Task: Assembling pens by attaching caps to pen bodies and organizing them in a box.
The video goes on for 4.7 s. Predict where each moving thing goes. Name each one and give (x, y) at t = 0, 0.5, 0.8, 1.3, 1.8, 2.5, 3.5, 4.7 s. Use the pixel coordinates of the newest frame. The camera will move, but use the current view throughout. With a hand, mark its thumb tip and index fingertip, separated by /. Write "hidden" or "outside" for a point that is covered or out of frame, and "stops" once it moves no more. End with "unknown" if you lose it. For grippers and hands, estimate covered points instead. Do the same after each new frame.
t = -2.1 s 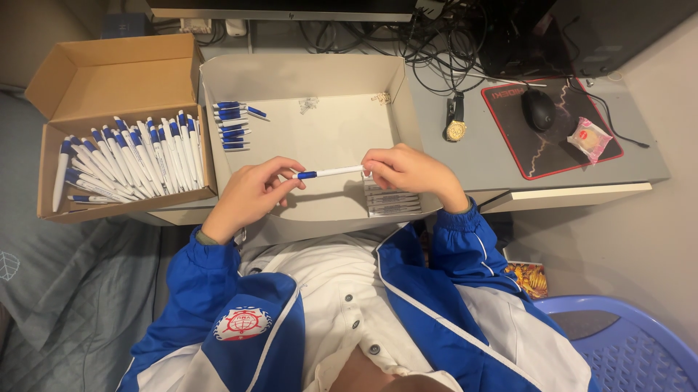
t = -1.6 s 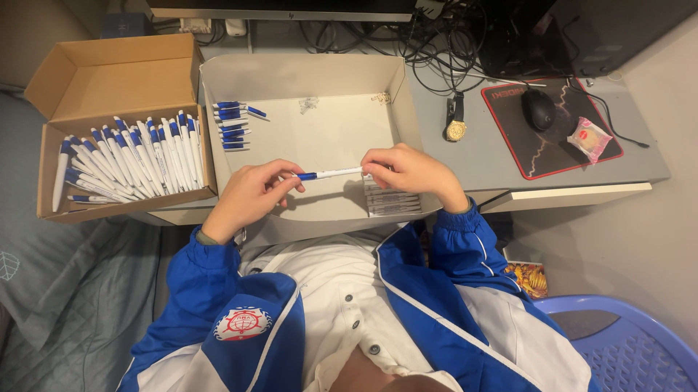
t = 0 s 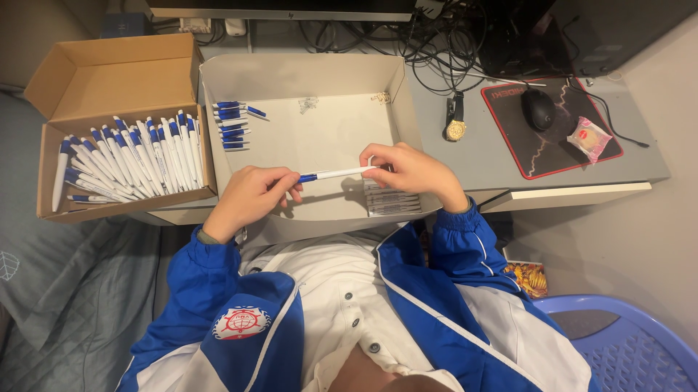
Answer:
left hand: (294, 174)/(300, 194) (304, 181)/(303, 174) (301, 190)/(303, 170) (299, 187)/(301, 178) (299, 183)/(302, 185) (300, 176)/(300, 194) (301, 189)/(302, 168) (298, 179)/(305, 185)

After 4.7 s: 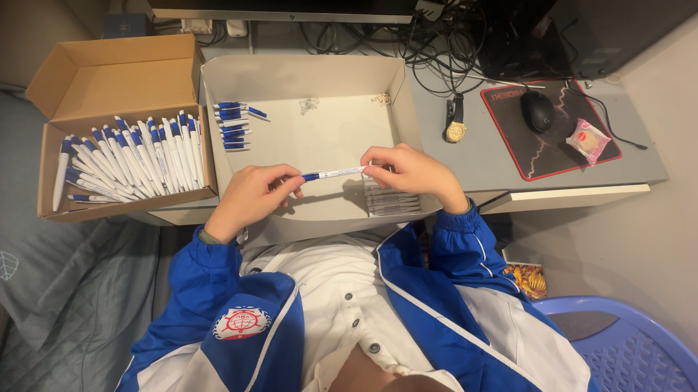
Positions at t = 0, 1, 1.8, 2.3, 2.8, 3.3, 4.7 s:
blue and white pen cap: (309, 176) (308, 179) (308, 177) (309, 177) (305, 169) (286, 154) (359, 76)
left hand: (298, 180)/(305, 185) (298, 169)/(301, 195) (300, 185)/(307, 175) (299, 177)/(305, 185) (291, 172)/(301, 176) (272, 159)/(283, 154) (334, 69)/(338, 76)

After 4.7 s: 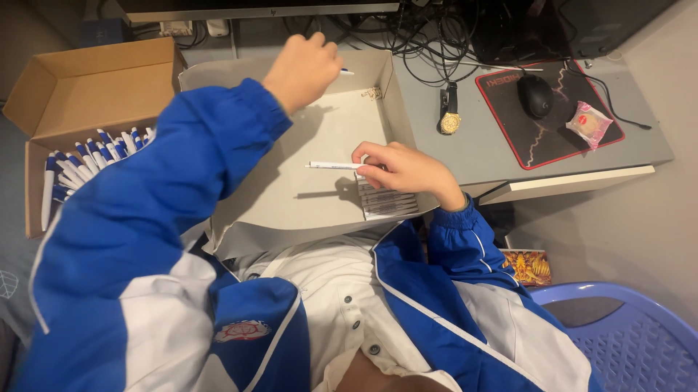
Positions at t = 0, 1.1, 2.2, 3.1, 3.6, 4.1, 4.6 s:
left hand: (318, 67)/(323, 74) (341, 65)/(350, 71) (197, 101)/(203, 117) (194, 106)/(203, 121) (207, 113)/(221, 129) (286, 183)/(301, 175) (310, 174)/(311, 177)

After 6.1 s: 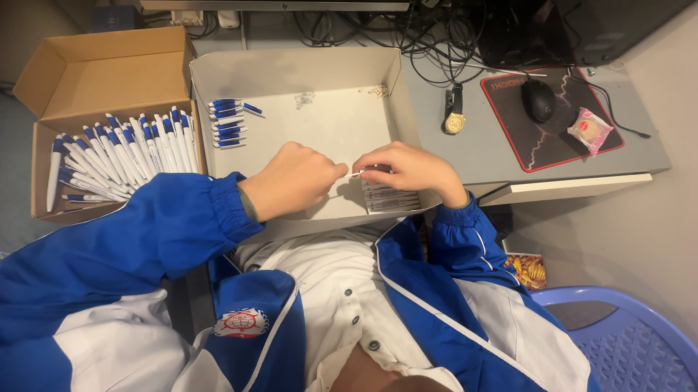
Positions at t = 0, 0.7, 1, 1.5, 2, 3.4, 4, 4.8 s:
white pen barrel: (369, 171) (372, 172) (373, 170) (374, 169) (373, 169) (373, 169) (373, 169) (369, 156)
thin white ink refill: (346, 176) (334, 180) (327, 180) (303, 187) (270, 209) hidden hidden hidden
left hand: (322, 178)/(337, 171) (302, 184)/(307, 182) (295, 179)/(297, 181) (271, 184)/(272, 185) (245, 192)/(247, 194) (304, 197)/(275, 205) (292, 212)/(270, 220) (325, 175)/(325, 172)
right hand: (360, 175)/(356, 178) (365, 177)/(360, 183) (366, 175)/(359, 179) (365, 174)/(354, 175) (364, 174)/(352, 176) (362, 175)/(351, 175) (360, 175)/(353, 177) (370, 161)/(349, 155)

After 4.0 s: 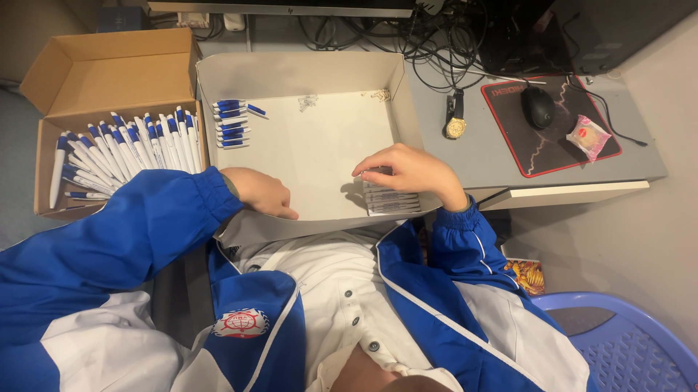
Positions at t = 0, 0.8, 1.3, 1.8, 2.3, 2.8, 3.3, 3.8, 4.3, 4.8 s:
white pen barrel: (375, 171) (372, 158) (366, 168) (363, 170) (364, 175) stops
left hand: (294, 212)/(272, 220) (328, 176)/(328, 173) (347, 179)/(349, 177) (343, 174)/(343, 174) (341, 179)/(340, 181) (341, 183)/(342, 182) (339, 180)/(340, 179) (325, 166)/(329, 166) (297, 110)/(297, 110) (283, 89)/(294, 94)
right hand: (363, 176)/(355, 178) (373, 163)/(352, 156) (367, 172)/(358, 170) (366, 172)/(356, 172) stops

